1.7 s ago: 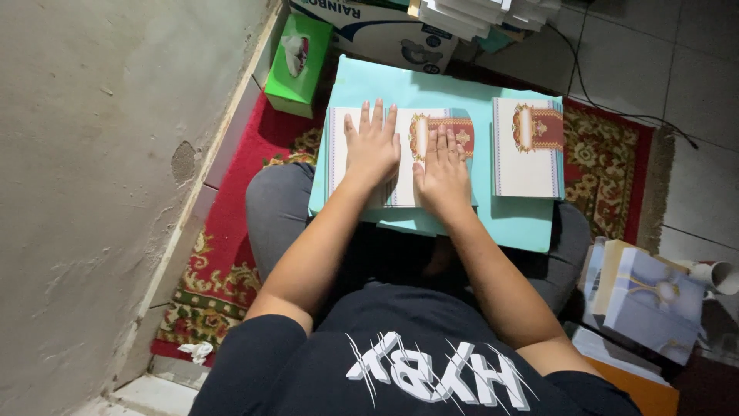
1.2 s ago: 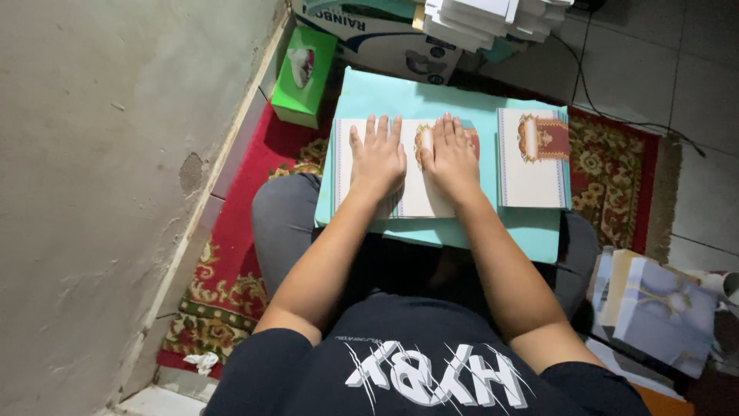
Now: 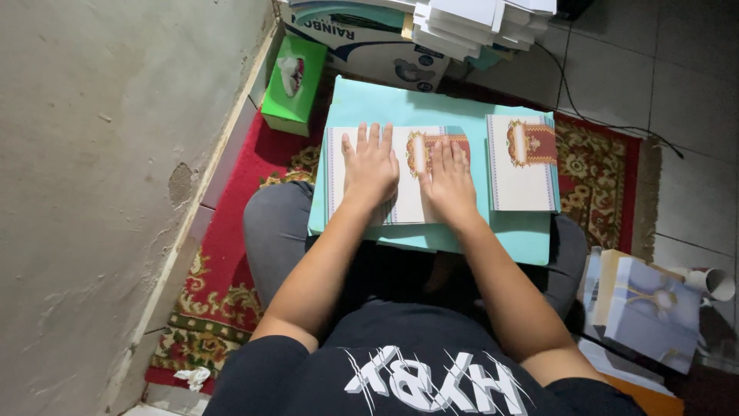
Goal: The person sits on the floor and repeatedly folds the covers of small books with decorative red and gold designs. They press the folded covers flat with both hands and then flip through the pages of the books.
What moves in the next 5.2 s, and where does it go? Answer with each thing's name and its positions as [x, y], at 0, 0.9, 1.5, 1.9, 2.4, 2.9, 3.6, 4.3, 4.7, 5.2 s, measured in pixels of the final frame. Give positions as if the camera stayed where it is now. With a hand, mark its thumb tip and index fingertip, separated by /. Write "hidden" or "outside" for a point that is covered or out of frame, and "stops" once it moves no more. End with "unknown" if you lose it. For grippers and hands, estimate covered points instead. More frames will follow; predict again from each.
stack of unfolded red and gold covers: [397, 174] [397, 174] [397, 174] [397, 174] [397, 174] [381, 170] [405, 155] [415, 160] [410, 169] [396, 177]
left hand: [390, 153]/[388, 128] [388, 153]/[388, 128] [407, 203]/[403, 170] [407, 156]/[399, 130] [404, 206]/[403, 175] [334, 161]/[320, 154] [337, 173]/[328, 156] [369, 171]/[346, 159] [359, 172]/[341, 157] [376, 170]/[359, 138]
right hand: [420, 174]/[437, 145] [424, 163]/[440, 134] [430, 173]/[445, 141] [429, 176]/[447, 143] [429, 174]/[447, 143] [426, 178]/[461, 150] [458, 169]/[464, 151] [460, 174]/[467, 167] [461, 164]/[468, 151] [444, 165]/[454, 157]

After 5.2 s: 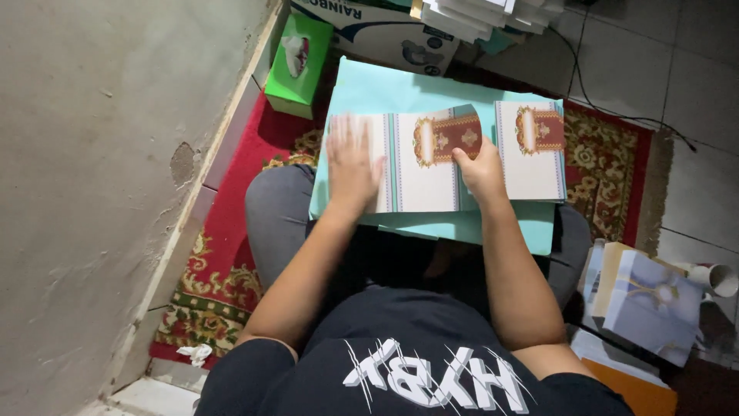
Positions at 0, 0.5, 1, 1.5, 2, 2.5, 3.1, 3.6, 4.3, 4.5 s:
left hand: [383, 154]/[366, 120] [403, 166]/[403, 137] [406, 148]/[397, 121] [406, 160]/[394, 130] [405, 125]/[392, 98] [404, 166]/[399, 134] [403, 167]/[400, 135] [406, 148]/[397, 119] [413, 171]/[405, 141] [414, 146]/[405, 118]
right hand: [453, 152]/[463, 143] [439, 157]/[447, 129] [421, 164]/[439, 131] [420, 169]/[438, 136] [421, 173]/[440, 138] [418, 170]/[440, 136] [421, 151]/[441, 122] [423, 170]/[443, 135] stops

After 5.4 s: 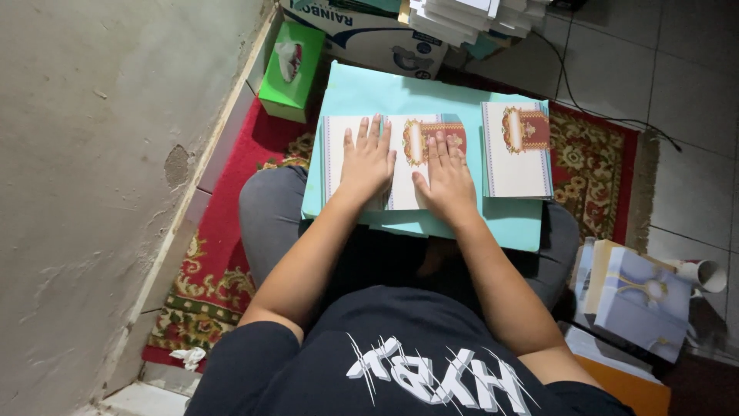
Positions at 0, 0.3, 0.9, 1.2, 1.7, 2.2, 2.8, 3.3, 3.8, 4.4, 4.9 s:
cream cover with red and gold design: [516, 149] [516, 149] [516, 149] [516, 149] [516, 149] [516, 149] [521, 152] [488, 153] [407, 173] [405, 160] [402, 168]
left hand: [393, 152]/[387, 125] [396, 182]/[388, 151] [395, 172]/[388, 143] [394, 180]/[387, 150] [392, 175]/[385, 143] [395, 179]/[390, 147] [394, 178]/[389, 147] [398, 177]/[400, 155] [392, 175]/[392, 149] [351, 168]/[328, 145] [365, 179]/[343, 152]
right hand: [413, 175]/[432, 141] [412, 176]/[431, 142] [414, 176]/[432, 141] [413, 176]/[430, 142] [437, 168]/[435, 158] [487, 177]/[530, 166] [496, 172]/[558, 157] [488, 180]/[491, 168] [400, 195]/[416, 184] [456, 179]/[468, 169] [444, 187]/[460, 177]

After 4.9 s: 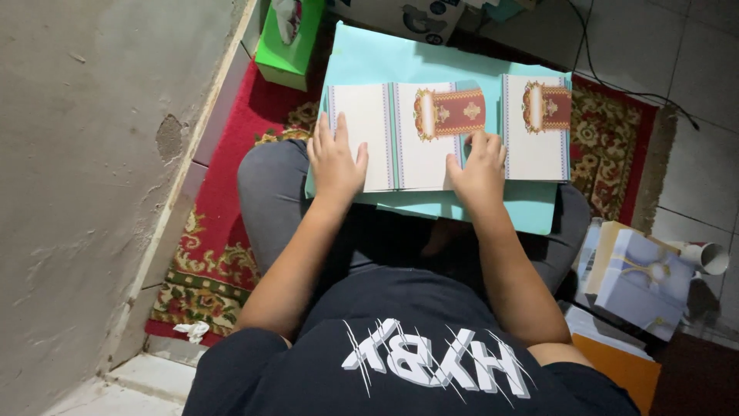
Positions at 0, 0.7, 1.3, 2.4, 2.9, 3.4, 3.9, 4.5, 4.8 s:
left hand: [365, 147]/[342, 116] [382, 147]/[349, 115] [400, 134]/[392, 104] [402, 118]/[395, 85] [400, 117]/[393, 84] [397, 119]/[392, 88] [401, 144]/[393, 111] [407, 115]/[395, 84] [401, 133]/[393, 103]
right hand: [449, 158]/[467, 147] [384, 165]/[382, 128] [421, 130]/[438, 99] [420, 153]/[442, 116] [413, 116]/[440, 83] [415, 143]/[434, 107] [413, 110]/[430, 79] [416, 118]/[433, 88] [418, 121]/[435, 91]

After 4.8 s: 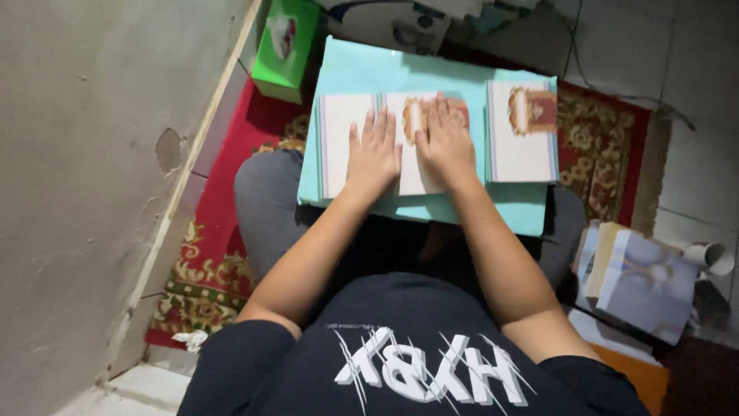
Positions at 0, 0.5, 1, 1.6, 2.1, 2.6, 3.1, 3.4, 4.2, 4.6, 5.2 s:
cream cover with red and gold design: [522, 131] [522, 131] [522, 131] [522, 131] [533, 130] [529, 137] [537, 132] [541, 129] [403, 148] stops
left hand: [400, 145]/[392, 116] [404, 153]/[395, 121] [406, 117]/[389, 88] [407, 160]/[403, 128] [405, 157]/[401, 124] [404, 157]/[403, 125] [402, 158]/[402, 127] [400, 165]/[405, 133] [373, 158]/[393, 130] [345, 155]/[316, 119] [384, 163]/[344, 135]
right hand: [416, 133]/[433, 103] [415, 127]/[436, 98] [420, 175]/[439, 137] [489, 153]/[513, 139] [502, 152]/[514, 145] [514, 166]/[564, 157] [559, 155]/[570, 158] [560, 163]/[580, 155] [427, 179]/[428, 165] [469, 167]/[462, 153] [465, 171]/[466, 145]

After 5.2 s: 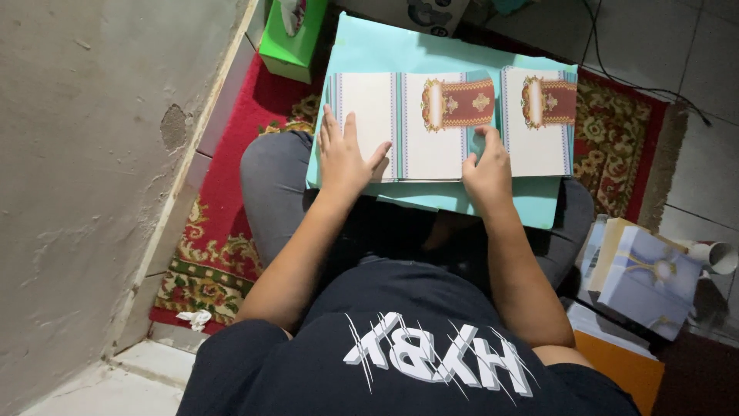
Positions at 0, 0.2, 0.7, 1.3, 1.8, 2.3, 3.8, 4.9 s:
left hand: [391, 145]/[352, 114] [392, 145]/[352, 114] [396, 147]/[352, 106] [384, 145]/[354, 109] [383, 145]/[352, 107] [416, 137]/[412, 108] [407, 114]/[404, 81] [419, 96]/[404, 67]
right hand: [474, 158]/[477, 131] [472, 159]/[474, 130] [461, 159]/[473, 136] [396, 167]/[395, 130] [417, 113]/[424, 83] [434, 134]/[450, 100] [426, 98]/[447, 64] [429, 139]/[449, 102]

